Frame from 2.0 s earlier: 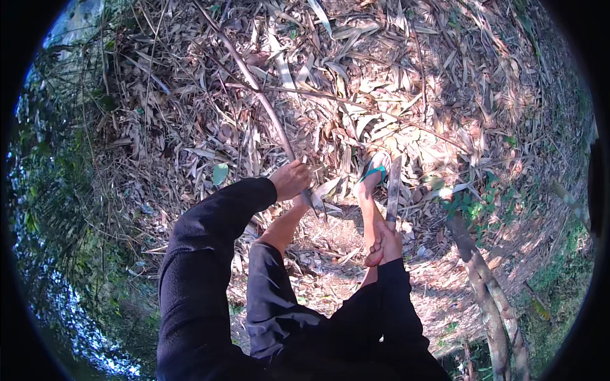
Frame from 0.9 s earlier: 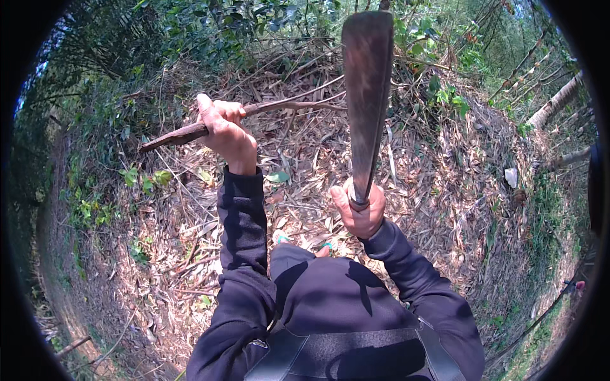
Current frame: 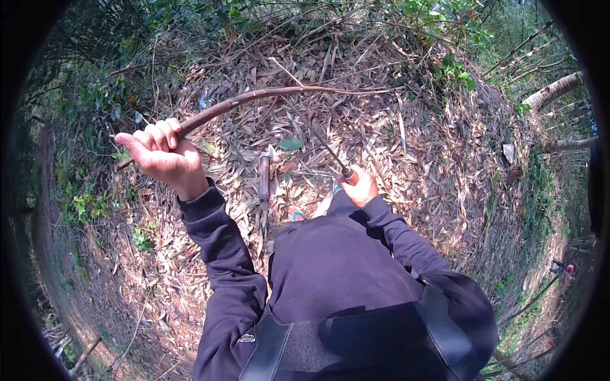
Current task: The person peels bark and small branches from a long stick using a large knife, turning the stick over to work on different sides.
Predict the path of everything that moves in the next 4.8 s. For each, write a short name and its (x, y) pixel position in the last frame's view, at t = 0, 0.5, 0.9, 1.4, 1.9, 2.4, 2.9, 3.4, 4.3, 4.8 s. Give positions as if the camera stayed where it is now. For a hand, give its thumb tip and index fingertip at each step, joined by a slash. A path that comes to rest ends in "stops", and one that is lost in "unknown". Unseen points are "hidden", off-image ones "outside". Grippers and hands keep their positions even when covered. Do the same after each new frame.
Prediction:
machete with wooden handle: (333, 154) (332, 100) (334, 77) (342, 89) (367, 77) (370, 100) (396, 113) (347, 112) (290, 82) (275, 198)
long brown branch with side twigs: (257, 94) (274, 53) (298, 38) (291, 51) (301, 51) (296, 56) (290, 74) (266, 111) (233, 164) (264, 243)
left hand: (117, 142)/(150, 152) (140, 61)/(164, 79) (162, 34)/(188, 45) (153, 62)/(175, 68) (151, 57)/(176, 68) (128, 72)/(144, 83) (90, 125)/(114, 135) (114, 181)/(140, 175) (73, 304)/(93, 309) (85, 318)/(101, 332)
right hand: (340, 181)/(345, 173) (362, 134)/(366, 130) (366, 96)/(370, 93) (373, 109)/(375, 109) (380, 104)/(381, 106) (396, 118)/(400, 114) (403, 133)/(404, 134) (368, 142)/(369, 141) (327, 107)/(326, 113) (319, 201)/(328, 188)

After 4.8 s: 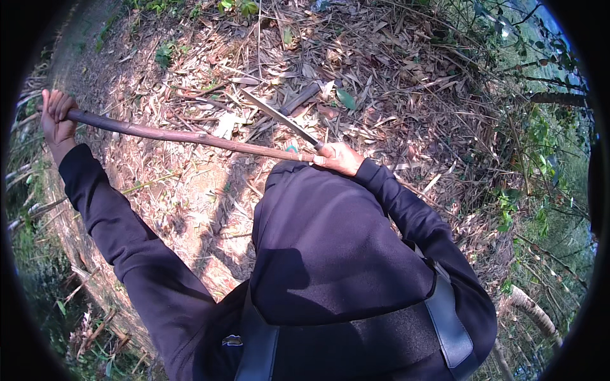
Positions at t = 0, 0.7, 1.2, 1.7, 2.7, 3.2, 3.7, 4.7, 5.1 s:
machete with wooden handle: (284, 120) (276, 138) (327, 75) (217, 34) (328, 92) (366, 113) (374, 85) (340, 106) (335, 114)
long brown branch with side twigs: (234, 146) (262, 139) (239, 142) (283, 110) (278, 22) (268, 5) (297, 14) (301, 71) (397, 14)
left hand: (47, 89)/(48, 110) outside (141, 120)/(155, 130) (215, 87)/(230, 85) outside unknown
right hand: (314, 161)/(332, 159) (285, 171)/(288, 174) (314, 116)/(317, 124) (235, 84)/(252, 69) (356, 138)/(360, 139) (375, 163)/(380, 162) (370, 138)/(376, 140) (337, 141)/(343, 148) (343, 142)/(348, 147)

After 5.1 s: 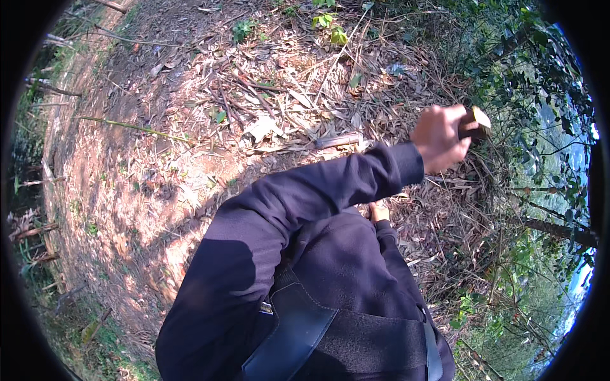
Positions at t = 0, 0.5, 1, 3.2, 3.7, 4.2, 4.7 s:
machete with wooden handle: (379, 173) (374, 181) (355, 167) (352, 281) (333, 268) (377, 242) (390, 237)
long brown branch with side twigs: (472, 126) (285, 154) (277, 198) (259, 84) hidden hidden hidden
long curved brown stick: hidden hidden hidden hidden (345, 259) (345, 259) (391, 236)
left hand: (474, 135)/(466, 133) (210, 72)/(205, 87) (199, 176)/(204, 180) (258, 126)/(267, 99) (346, 207)/(349, 205) (293, 191)/(289, 184) (296, 207)/(288, 204)
right hand: (370, 198)/(371, 204) (368, 231)/(374, 233) (360, 214)/(364, 220) (337, 281)/(333, 290) (321, 269)/(308, 271) (369, 246)/(365, 248) (378, 238)/(376, 240)

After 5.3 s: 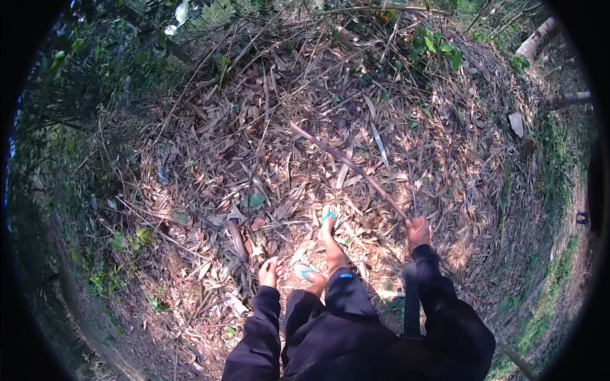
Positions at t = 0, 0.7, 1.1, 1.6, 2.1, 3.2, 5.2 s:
machete with wooden handle: (413, 190) (253, 245) hidden (170, 221) (212, 313) (176, 265) (189, 289)
long curved brown stick: (367, 178) (181, 289) (126, 287) (172, 323) (201, 357) (200, 374) (168, 371)
left hand: (273, 260)/(276, 258) (112, 351)/(127, 352) outside outside outside (203, 379)/(211, 375) outside
right hand: (408, 222)/(415, 220) (281, 275)/(287, 263) outside (209, 255)/(219, 251) (246, 314)/(256, 305) (210, 298)/(218, 291) (221, 293)/(229, 280)

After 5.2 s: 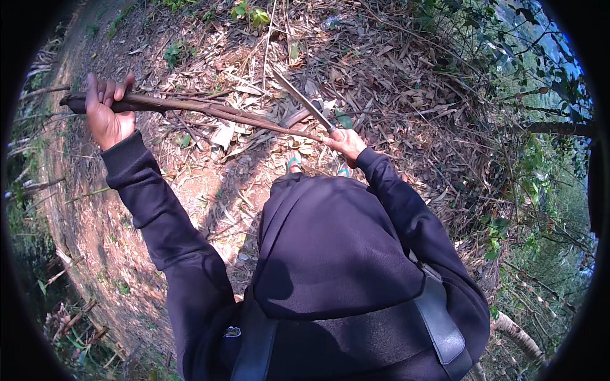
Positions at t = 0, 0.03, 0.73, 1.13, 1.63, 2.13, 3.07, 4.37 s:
machete with wooden handle: (305, 102) (305, 108) (427, 105) (387, 159) (390, 203) (368, 217) (372, 249) (360, 143)
long curved brown stick: (214, 110) (214, 113) (222, 151) (185, 140) (201, 104) stops
left hand: (91, 76)/(99, 98) (93, 76)/(101, 98) (149, 183)/(157, 185) (210, 119)/(210, 115) (258, 158)/(254, 148) (249, 149)/(248, 153) (341, 141)/(340, 142) (235, 215)/(239, 218)
right hand: (324, 141)/(336, 144) (324, 144)/(334, 147) (411, 147)/(405, 148) (393, 191)/(399, 195) (377, 229)/(387, 230) (357, 238)/(360, 245) (367, 254)/(360, 260) (364, 158)/(368, 172)

